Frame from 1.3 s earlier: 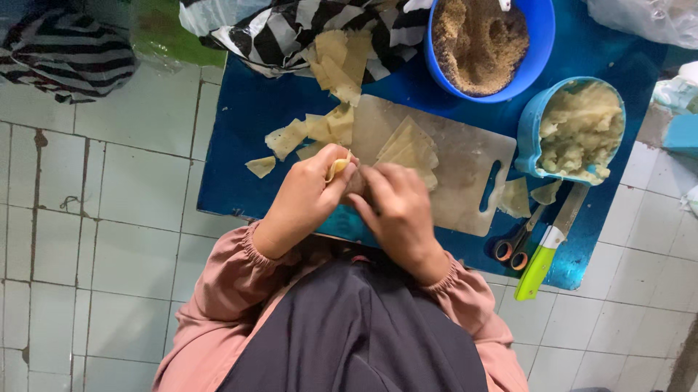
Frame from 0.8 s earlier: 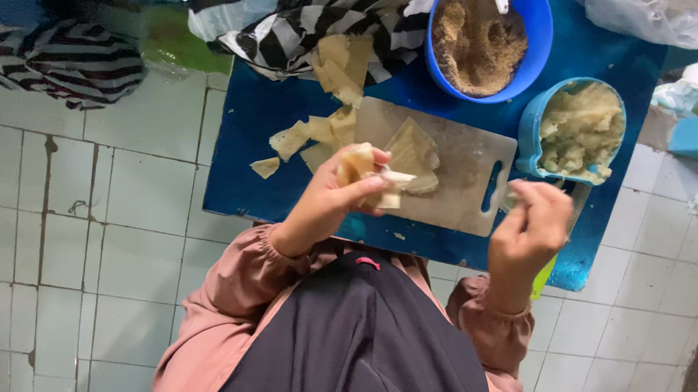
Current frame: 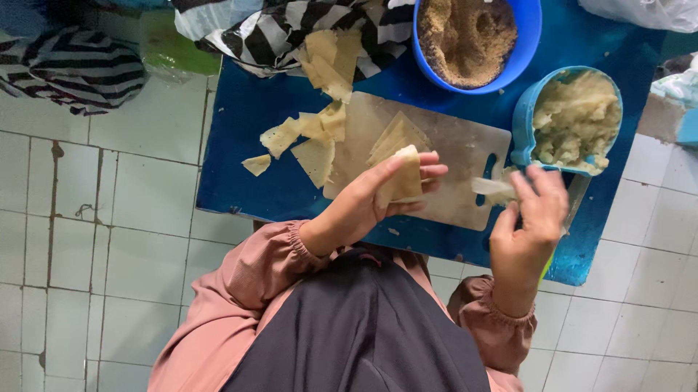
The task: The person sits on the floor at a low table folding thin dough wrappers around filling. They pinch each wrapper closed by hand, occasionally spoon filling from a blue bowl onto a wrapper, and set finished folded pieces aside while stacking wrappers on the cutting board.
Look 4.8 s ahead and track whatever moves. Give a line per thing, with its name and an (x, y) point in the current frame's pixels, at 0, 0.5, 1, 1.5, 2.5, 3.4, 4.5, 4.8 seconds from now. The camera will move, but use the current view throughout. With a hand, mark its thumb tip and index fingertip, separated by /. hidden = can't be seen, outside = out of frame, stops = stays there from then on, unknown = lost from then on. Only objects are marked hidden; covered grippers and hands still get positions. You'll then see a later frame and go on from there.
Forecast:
small dough wrapper piece: hidden hidden hidden (371, 220) hidden (394, 192) (400, 195) (404, 199)
left hand: (395, 160)/(432, 157) (394, 179)/(422, 147) (384, 173)/(382, 167) (371, 181)/(394, 181) (388, 184)/(377, 176) (388, 195)/(396, 176) (383, 193)/(384, 180) (384, 198)/(383, 193)
right hand: (512, 210)/(511, 185) (409, 190)/(405, 188) (425, 190)/(420, 184) (402, 205)/(408, 199) (416, 177)/(417, 171) (432, 180)/(408, 188) (424, 186)/(434, 179) (542, 190)/(569, 158)

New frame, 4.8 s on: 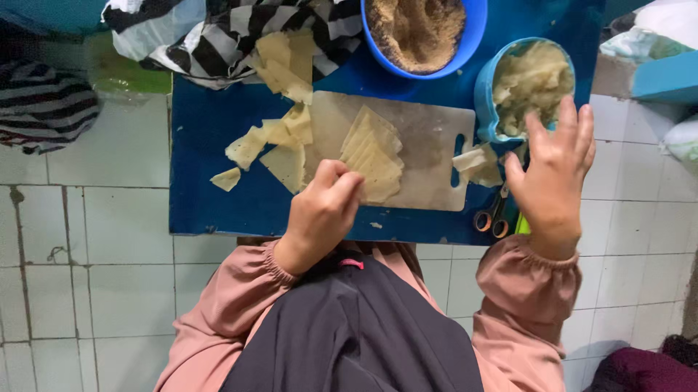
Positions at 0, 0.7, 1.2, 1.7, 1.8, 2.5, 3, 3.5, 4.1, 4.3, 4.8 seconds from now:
light blue tub of mashed filling: (526, 89) (527, 88) (529, 79) (525, 85) (525, 85) (526, 82) (532, 50) (533, 49) (527, 46) stops
green-handled knife: (522, 223) (522, 223) (522, 223) (522, 223) (522, 223) (522, 223) (526, 229) (502, 198) stops
left hand: (359, 188)/(357, 183) (357, 182)/(353, 174) (358, 180)/(355, 173) (355, 182)/(353, 175) (355, 182)/(352, 175) (353, 179)/(351, 173) (352, 178)/(349, 171) (357, 178)/(353, 171) (358, 186)/(361, 171) stops
right hand: (510, 158)/(529, 124) (514, 145)/(519, 107) (482, 128)/(500, 107) (575, 130)/(566, 116) (563, 132)/(557, 127) (520, 136)/(538, 139) (494, 88)/(511, 80) (503, 102)/(515, 92) (411, 171)/(379, 144) (423, 162)/(403, 143) (418, 148)/(374, 139)

